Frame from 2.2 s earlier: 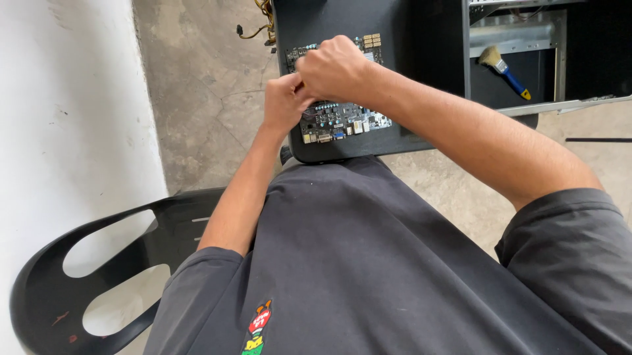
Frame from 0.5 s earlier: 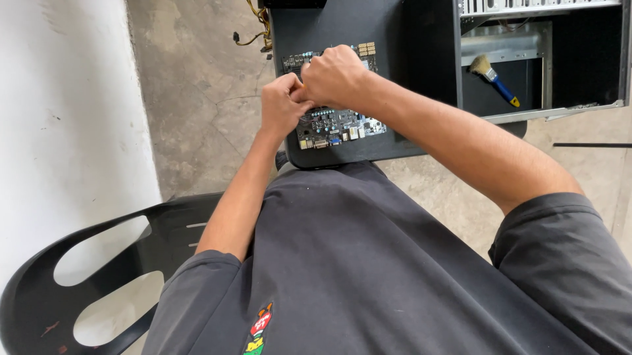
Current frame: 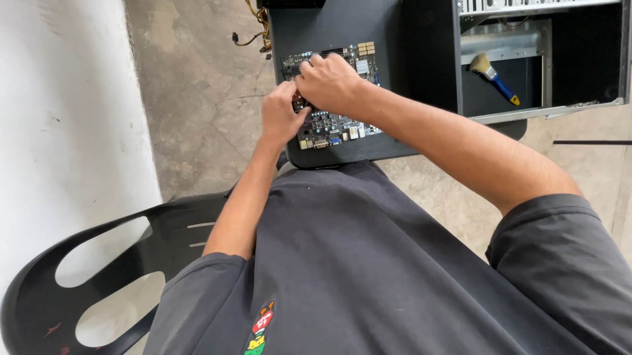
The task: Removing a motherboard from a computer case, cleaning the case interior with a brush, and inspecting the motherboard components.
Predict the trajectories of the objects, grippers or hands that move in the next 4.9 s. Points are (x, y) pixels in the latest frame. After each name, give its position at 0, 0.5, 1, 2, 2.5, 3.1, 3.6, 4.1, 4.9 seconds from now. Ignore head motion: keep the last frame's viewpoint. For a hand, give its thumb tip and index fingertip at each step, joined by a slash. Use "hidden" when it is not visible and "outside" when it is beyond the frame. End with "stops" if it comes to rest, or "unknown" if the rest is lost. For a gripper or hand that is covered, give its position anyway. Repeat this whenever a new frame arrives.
yellow-handled screwdriver: (299, 98) (308, 97) (337, 72) (476, 98) (450, 61) (386, 48) (397, 59) (368, 57) (363, 59)
small dark screw: hidden hidden (305, 94) outside outside hidden hidden hidden hidden
left hand: (309, 108)/(301, 94) (301, 105)/(301, 108) (305, 97)/(304, 97) outside (367, 99)/(362, 29) (348, 107)/(348, 68) (362, 102)/(351, 95) (339, 110)/(338, 59) (345, 105)/(338, 67)
right hand: (308, 86)/(311, 85) (310, 92)/(308, 88) (342, 72)/(342, 66) (488, 104)/(487, 102) (459, 68)/(462, 54) (389, 46)/(394, 44) (399, 57)/(404, 56) (367, 54)/(373, 55) (361, 57)/(369, 58)

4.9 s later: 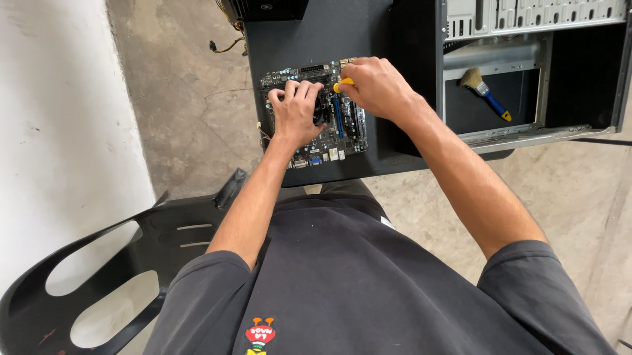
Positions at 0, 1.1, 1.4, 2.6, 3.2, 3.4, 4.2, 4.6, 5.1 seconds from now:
yellow-handled screwdriver: (341, 86) (331, 89) (328, 90) hidden (336, 91) hidden hidden hidden hidden
left hand: (326, 125)/(317, 87) (327, 124)/(312, 95) (319, 124)/(316, 96) (320, 124)/(317, 95) (331, 135)/(317, 87) (333, 135)/(317, 87) (327, 135)/(321, 97) (335, 133)/(325, 88) (327, 131)/(320, 98)
right hand: (338, 84)/(348, 83) (328, 94)/(330, 83) (321, 87)/(344, 85) (325, 89)/(334, 75) (351, 87)/(331, 71) (327, 92)/(337, 81) (336, 89)/(331, 83) (340, 90)/(334, 94) (338, 96)/(329, 83)

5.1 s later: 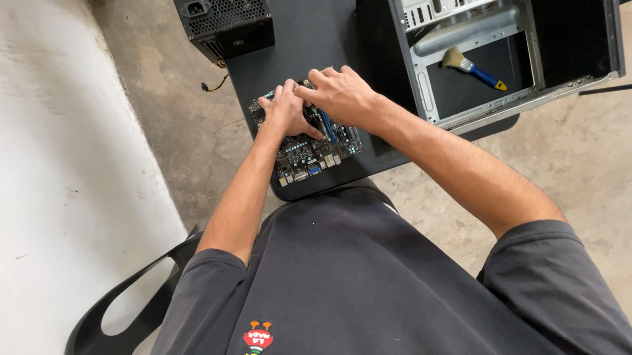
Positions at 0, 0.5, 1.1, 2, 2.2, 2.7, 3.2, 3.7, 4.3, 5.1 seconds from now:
yellow-handled screwdriver: hidden hidden hidden (371, 110) (383, 105) (396, 99) (385, 96) (353, 120) (341, 129) (329, 124)
left hand: (318, 138)/(305, 109) (319, 139)/(307, 111) (319, 128)/(309, 108) (302, 100)/(307, 103) (318, 103)/(313, 103) outside (332, 15)/(323, 9) (320, 137)/(318, 123) (319, 128)/(319, 126) (317, 122)/(316, 122)
right hand: (317, 103)/(304, 93) (311, 104)/(314, 88) (327, 95)/(318, 88) (377, 108)/(376, 99) (394, 103)/(391, 95) (411, 102)/(408, 101) (393, 102)/(393, 92) (353, 122)/(362, 113) (339, 131)/(347, 125) (325, 129)/(334, 122)

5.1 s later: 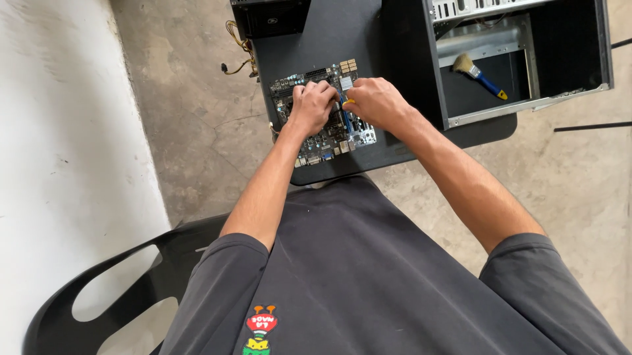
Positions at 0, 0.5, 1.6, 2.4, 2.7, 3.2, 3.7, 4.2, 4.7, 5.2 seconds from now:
left hand: (334, 101)/(333, 102) (323, 128)/(338, 90) (329, 119)/(329, 90) stops
right hand: (343, 107)/(352, 101) (339, 112)/(348, 102) (346, 109)/(353, 110) (343, 107)/(358, 103) (344, 106)/(359, 104) (347, 101)/(364, 100) (345, 103)/(360, 101) (340, 104)/(352, 107) (342, 100)/(348, 102) (338, 100)/(334, 91)

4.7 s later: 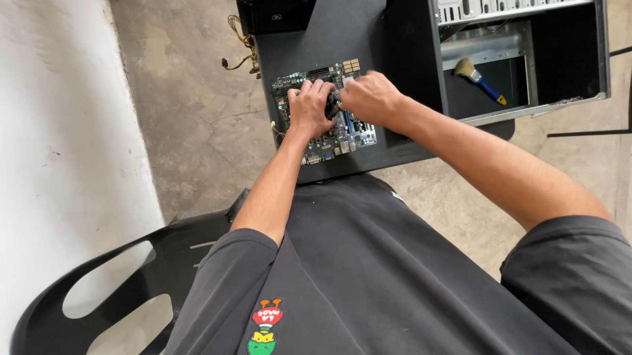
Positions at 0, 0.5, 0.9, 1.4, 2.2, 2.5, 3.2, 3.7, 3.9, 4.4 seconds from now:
yellow-handled screwdriver: (347, 104) (346, 104) hidden hidden (354, 86) (351, 105) hidden hidden hidden hidden
right hand: (344, 100)/(350, 102) (341, 100)/(337, 91) (332, 108)/(339, 91) (344, 107)/(327, 89) (333, 95)/(339, 97) (339, 95)/(357, 98) (346, 99)/(323, 94) (346, 95)/(344, 92) (334, 100)/(341, 92) (339, 107)/(326, 100)

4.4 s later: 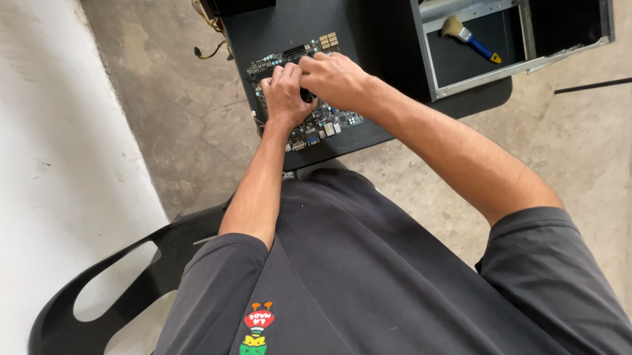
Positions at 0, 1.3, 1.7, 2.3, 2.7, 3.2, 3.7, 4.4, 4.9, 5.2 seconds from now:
left hand: (314, 98)/(303, 73) (312, 102)/(301, 74) (312, 102)/(302, 70) (313, 100)/(305, 69) (311, 102)/(303, 69) (310, 104)/(300, 71) (309, 103)/(299, 71) (309, 95)/(301, 62) (312, 93)/(300, 59) (309, 91)/(298, 57)
right hand: (317, 88)/(302, 82) (312, 82)/(295, 83) (319, 84)/(315, 84) (321, 80)/(321, 77) (371, 97)/(366, 78) (344, 87)/(339, 83) (313, 99)/(312, 86) (314, 80)/(316, 85) (310, 85)/(311, 86) (317, 84)/(315, 76)

